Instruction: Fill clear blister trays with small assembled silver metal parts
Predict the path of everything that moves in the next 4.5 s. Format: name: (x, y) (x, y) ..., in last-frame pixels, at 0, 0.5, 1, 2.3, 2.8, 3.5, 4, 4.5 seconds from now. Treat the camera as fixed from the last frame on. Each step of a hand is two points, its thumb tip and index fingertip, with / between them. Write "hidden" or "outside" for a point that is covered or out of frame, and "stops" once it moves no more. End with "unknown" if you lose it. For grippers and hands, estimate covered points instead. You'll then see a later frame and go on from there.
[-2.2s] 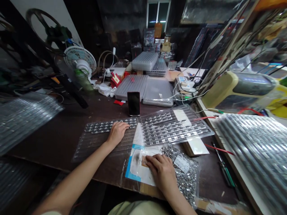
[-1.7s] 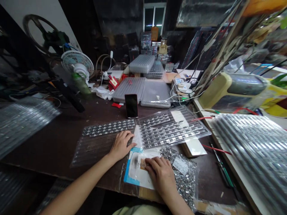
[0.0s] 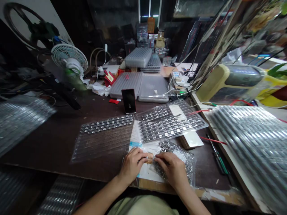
small silver metal part: (146, 158) (140, 150) hidden hidden hidden hidden hidden hidden
small silver metal part: hidden hidden hidden hidden hidden (140, 115) (139, 150) (143, 158)
left hand: (147, 157)/(150, 156) (141, 151)/(144, 150) (150, 156)/(153, 154) (132, 121)/(132, 120) (126, 123)/(127, 123) (140, 115)/(141, 115) (143, 154)/(143, 150) (147, 158)/(149, 155)
right hand: (157, 156)/(156, 157) (149, 157)/(145, 152) (163, 161)/(158, 159) (162, 156)/(158, 153) (147, 157)/(146, 157) (168, 161)/(157, 155) (162, 157)/(160, 157) (161, 159)/(156, 158)

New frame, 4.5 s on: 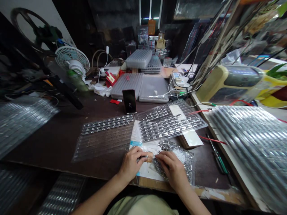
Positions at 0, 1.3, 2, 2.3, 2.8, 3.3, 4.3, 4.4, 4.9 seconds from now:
small silver metal part: hidden hidden hidden hidden hidden (129, 127) (145, 157) (144, 157) (140, 150)
left hand: (147, 157)/(149, 154) (149, 154)/(153, 153) (149, 151)/(152, 150) (133, 122)/(134, 121) (144, 117)/(144, 118) (129, 126)/(131, 125) (147, 157)/(150, 154) (148, 157)/(150, 154) (142, 149)/(144, 149)
right hand: (160, 158)/(156, 157) (162, 159)/(159, 159) (163, 157)/(159, 155) (151, 157)/(150, 158) (147, 156)/(144, 155) (163, 160)/(154, 153) (159, 154)/(157, 155) (157, 154)/(155, 155) (147, 156)/(144, 154)

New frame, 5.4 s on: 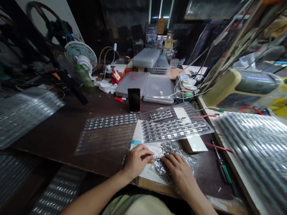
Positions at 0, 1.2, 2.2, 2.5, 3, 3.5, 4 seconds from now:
small silver metal part: hidden hidden (141, 151) (146, 157) (147, 157) (147, 157) (138, 149)
left hand: (152, 155)/(153, 154) (123, 124)/(124, 124) (143, 152)/(145, 150) (147, 157)/(150, 154) (149, 157)/(151, 156) (148, 157)/(152, 156) (140, 148)/(143, 147)
right hand: (167, 162)/(160, 159) (147, 156)/(145, 156) (164, 161)/(160, 159) (167, 155)/(163, 153) (164, 155)/(159, 155) (159, 157)/(157, 158) (147, 156)/(145, 155)

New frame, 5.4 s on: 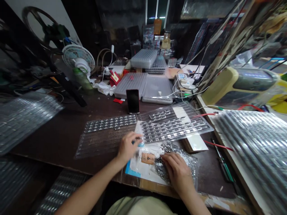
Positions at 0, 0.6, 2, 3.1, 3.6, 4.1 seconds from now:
small silver metal part: hidden hidden hidden (135, 140) (146, 158) (144, 153)
left hand: (141, 139)/(143, 138) (139, 124)/(139, 124) (122, 126)/(122, 127) (137, 140)/(141, 138) (147, 158)/(151, 156) (145, 154)/(148, 153)
right hand: (164, 159)/(160, 157) (149, 157)/(146, 156) (164, 158)/(161, 159) (167, 159)/(162, 156) (164, 159)/(162, 159) (157, 158)/(156, 158)

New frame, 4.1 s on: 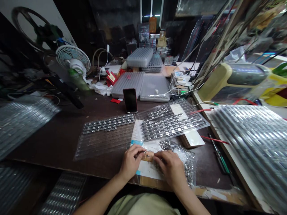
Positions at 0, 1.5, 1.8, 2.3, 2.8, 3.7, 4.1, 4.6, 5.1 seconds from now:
small silver metal part: hidden hidden hidden hidden (139, 122) (146, 156) (144, 155) (142, 151) (141, 150)
left hand: (144, 152)/(147, 151) (153, 158)/(156, 157) (134, 132)/(136, 131) (133, 123)/(135, 123) (139, 124)/(141, 122) (148, 157)/(151, 154) (146, 154)/(148, 153) (144, 151)/(146, 150) (145, 151)/(147, 149)
right hand: (156, 155)/(155, 156) (163, 157)/(159, 154) (160, 158)/(156, 156) (147, 154)/(145, 155) (165, 160)/(155, 153) (164, 152)/(161, 152) (156, 155)/(156, 156) (148, 155)/(145, 152) (167, 158)/(160, 155)

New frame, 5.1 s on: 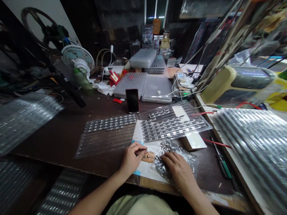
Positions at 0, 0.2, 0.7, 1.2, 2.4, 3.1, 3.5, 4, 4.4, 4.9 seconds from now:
small silver metal part: hidden hidden hidden hidden (134, 144) (138, 150) (145, 154) (146, 157) (142, 152) (140, 151)
left hand: (146, 151)/(148, 150) (152, 155)/(155, 154) (154, 159)/(156, 158) (131, 126)/(131, 125) (137, 146)/(137, 144) (140, 151)/(143, 149) (148, 155)/(150, 153) (148, 157)/(151, 154) (144, 152)/(147, 151) (143, 150)/(145, 149)
right hand: (167, 160)/(160, 157) (164, 156)/(161, 155) (166, 155)/(162, 153) (152, 157)/(151, 158) (165, 156)/(161, 152) (160, 169)/(159, 170) (162, 159)/(158, 158) (161, 157)/(156, 153) (161, 158)/(159, 159) (161, 154)/(156, 152)

